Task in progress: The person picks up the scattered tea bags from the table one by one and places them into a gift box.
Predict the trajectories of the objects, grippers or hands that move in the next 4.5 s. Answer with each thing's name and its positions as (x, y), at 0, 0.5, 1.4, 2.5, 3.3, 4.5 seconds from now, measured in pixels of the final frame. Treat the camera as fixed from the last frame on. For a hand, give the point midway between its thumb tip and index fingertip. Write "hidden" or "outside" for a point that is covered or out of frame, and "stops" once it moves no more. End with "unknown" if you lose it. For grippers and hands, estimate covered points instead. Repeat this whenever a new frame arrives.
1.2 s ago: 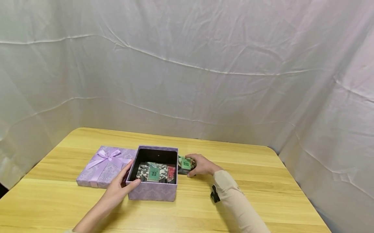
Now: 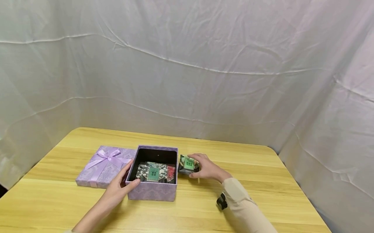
dark tea packet with light green label: (189, 165) (191, 166) (188, 162) (166, 157) (156, 161) (155, 168)
right hand: (190, 166) (192, 167) (189, 163) (167, 159) (157, 161) (156, 167)

